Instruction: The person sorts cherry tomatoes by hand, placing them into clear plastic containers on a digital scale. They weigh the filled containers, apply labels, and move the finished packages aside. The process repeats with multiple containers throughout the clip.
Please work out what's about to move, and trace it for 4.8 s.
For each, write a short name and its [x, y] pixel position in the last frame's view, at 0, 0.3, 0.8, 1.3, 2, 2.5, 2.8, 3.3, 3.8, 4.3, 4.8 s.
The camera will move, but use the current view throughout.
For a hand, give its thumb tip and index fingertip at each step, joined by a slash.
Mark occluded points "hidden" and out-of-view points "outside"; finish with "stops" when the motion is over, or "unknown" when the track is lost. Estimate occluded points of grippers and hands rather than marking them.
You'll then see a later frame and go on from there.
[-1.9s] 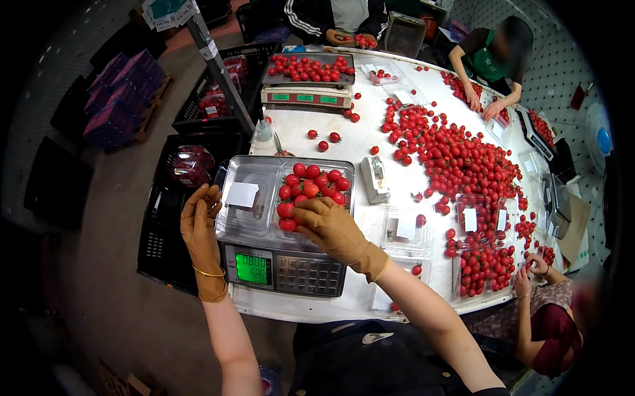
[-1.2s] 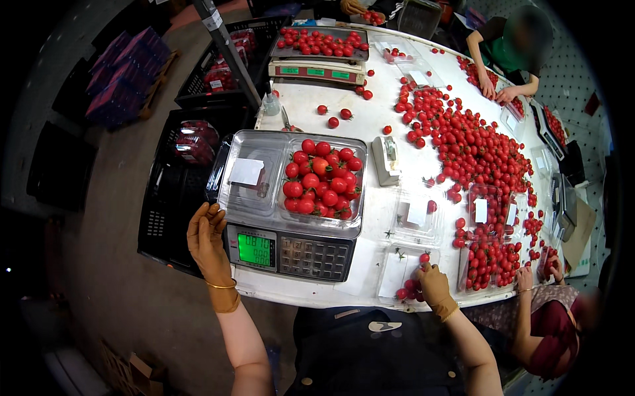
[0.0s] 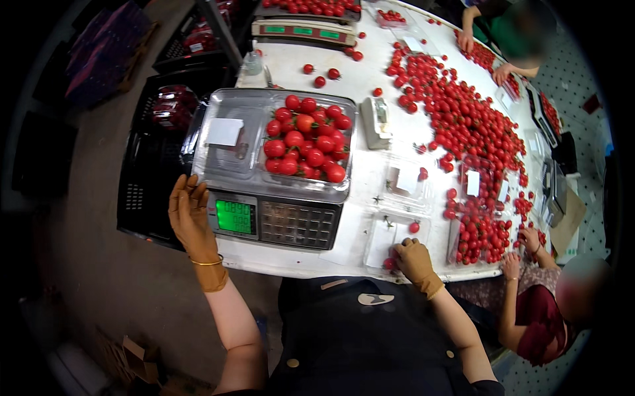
red cherry tomato: [401, 261] [355, 189] hidden hidden hidden hidden hidden hidden hidden hidden hidden
strip of clear tape: hidden hidden hidden hidden hidden hidden hidden [375, 138] [394, 245] [370, 258] [310, 218]
left hand: [181, 192]/[183, 176] [180, 196]/[179, 180] [165, 220]/[165, 205] [202, 186]/[210, 172] [264, 161]/[242, 148] [260, 167]/[233, 157] [257, 173]/[236, 164] [378, 202]/[381, 196] [372, 144]/[378, 153] [377, 134]/[374, 129] [232, 114]/[207, 110]
right hand: [398, 256]/[396, 253] [358, 201]/[357, 175] [379, 154]/[375, 141] [352, 146]/[354, 129] [324, 132]/[329, 127] [319, 155]/[333, 146] [318, 159]/[329, 148] [375, 130]/[376, 138] [396, 246]/[398, 252] [373, 257]/[371, 261] [310, 218]/[315, 224]

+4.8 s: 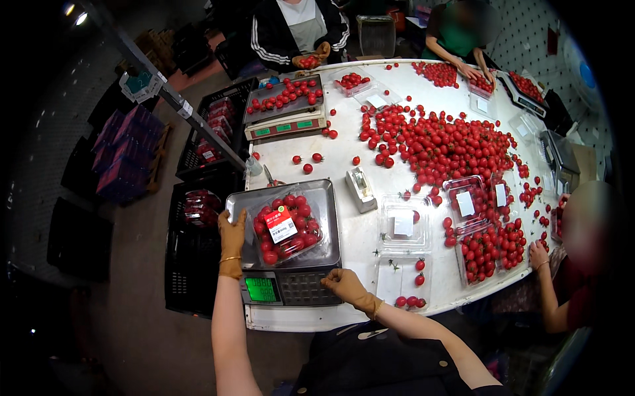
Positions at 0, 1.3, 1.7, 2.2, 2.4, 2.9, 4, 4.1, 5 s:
clear labelled clamshell of cherry tomatoes: [285, 227] [179, 261] [203, 236] [198, 231] stops
left hand: [244, 212]/[226, 210] [180, 277]/[198, 261] [204, 246]/[211, 236] [203, 225]/[217, 219] [217, 181]/[221, 172] [390, 197]/[393, 187] [383, 170]/[400, 157] [381, 181]/[395, 166] [397, 299]/[402, 291]
right hand: [320, 281]/[327, 285] [345, 286]/[351, 291] [387, 280]/[391, 283] [370, 292]/[376, 296] [356, 300]/[362, 301] [374, 291]/[375, 290] [338, 297]/[335, 259] [350, 277]/[345, 242] [424, 296]/[423, 289]

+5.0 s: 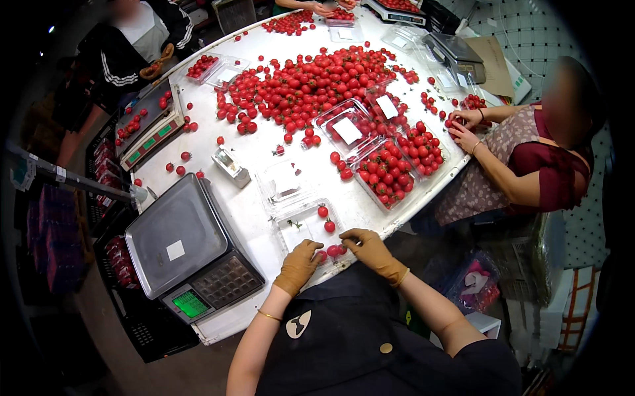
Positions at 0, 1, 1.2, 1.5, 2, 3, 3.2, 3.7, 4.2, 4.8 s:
clear clamshell with white paper liner: [310, 234] [159, 241] [169, 245] stops
open clear clamshell heaped with cherry tomatoes: [385, 173] [385, 173] [385, 173] [384, 171] [382, 167] [351, 224] [317, 228] [292, 228] [259, 249] [259, 249]
left hand: [319, 255]/[320, 245] [165, 276]/[140, 271] [187, 256]/[167, 273] [201, 253]/[189, 265] [258, 271]/[251, 263] [316, 216]/[307, 207] [297, 211]/[286, 203] [284, 187]/[266, 190] [299, 213]/[276, 204] [306, 220]/[287, 204]
right hand: [345, 240]/[342, 233] [254, 230]/[241, 187] [365, 205]/[364, 192] [397, 198]/[395, 190] [400, 203]/[390, 188] [375, 234]/[374, 229] [329, 232]/[329, 226] [303, 237]/[306, 237] [331, 197]/[335, 202] [298, 203]/[304, 196]

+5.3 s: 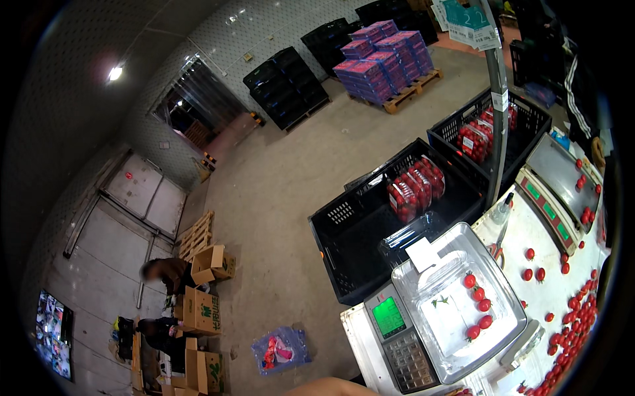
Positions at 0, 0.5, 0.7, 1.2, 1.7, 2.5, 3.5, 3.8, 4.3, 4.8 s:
handful of cherry tomatoes: hidden hidden hidden hidden hidden outside [443, 386] outside outside outside
left hand: outside outside outside outside outside outside [452, 370]/[464, 375] [432, 385]/[454, 393] outside outside

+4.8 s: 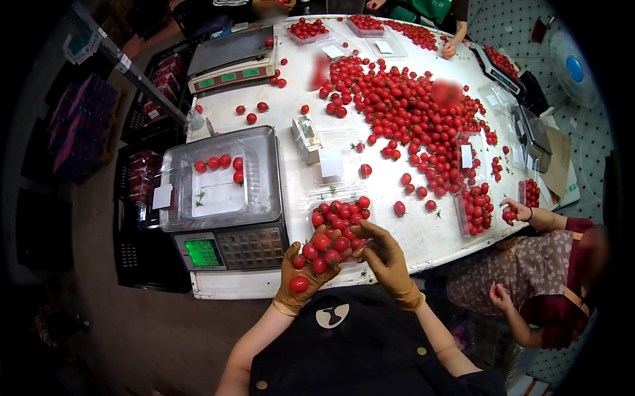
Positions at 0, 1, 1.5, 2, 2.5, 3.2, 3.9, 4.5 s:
handful of cherry tomatoes: [319, 254] [218, 188] stops
handful of cherry tomatoes: hidden hidden hidden [358, 238] [358, 239] [350, 255] [345, 266] [327, 272]
left hand: [296, 244]/[322, 225] [181, 275]/[199, 236] [337, 258]/[331, 237] [346, 249]/[346, 227] [341, 243]/[344, 228] [334, 246]/[343, 239] [355, 272]/[355, 252] [314, 250]/[341, 245]
right hand: [361, 253]/[362, 221] [336, 238]/[332, 226] [350, 234]/[349, 218] [371, 243]/[370, 235] [368, 245]/[373, 233] [363, 266]/[363, 247] [354, 280]/[353, 263] [350, 235]/[350, 217]

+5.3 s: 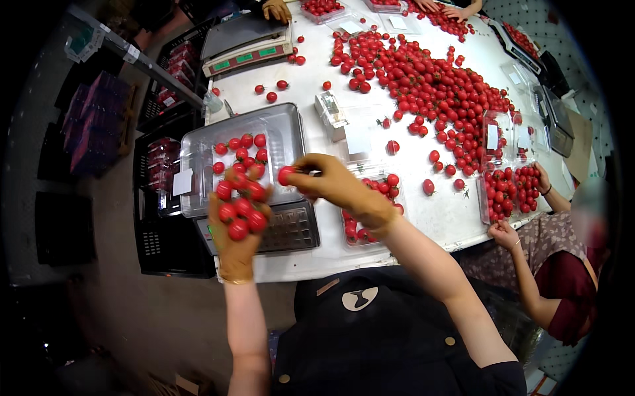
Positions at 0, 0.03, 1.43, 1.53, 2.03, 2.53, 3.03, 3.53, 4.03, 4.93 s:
handful of cherry tomatoes: [241, 202] [228, 197] [237, 167] [237, 167] [237, 167] [237, 167] hidden hidden hidden hidden
red cherry tomato: [287, 176] [273, 172] hidden hidden hidden hidden hidden hidden hidden hidden
handful of cherry tomatoes: hidden hidden [371, 197] [368, 194] [353, 225] [317, 208] [219, 165] [226, 165] [226, 165] hidden
left hand: [224, 197]/[246, 175] [207, 187]/[224, 165] [373, 204]/[371, 180] [361, 195]/[364, 181] [341, 204]/[366, 197] [289, 193]/[315, 176] [208, 158]/[204, 145] [356, 235]/[360, 211] [351, 232]/[361, 211] [352, 234]/[374, 222]
right hand: [295, 178]/[299, 177] [278, 172]/[282, 170] [380, 201]/[377, 184] [386, 200]/[384, 184] [365, 239]/[355, 220] [391, 215]/[385, 200] [376, 211]/[372, 200] [372, 207]/[369, 204] [401, 208]/[399, 203] [439, 310]/[431, 310]

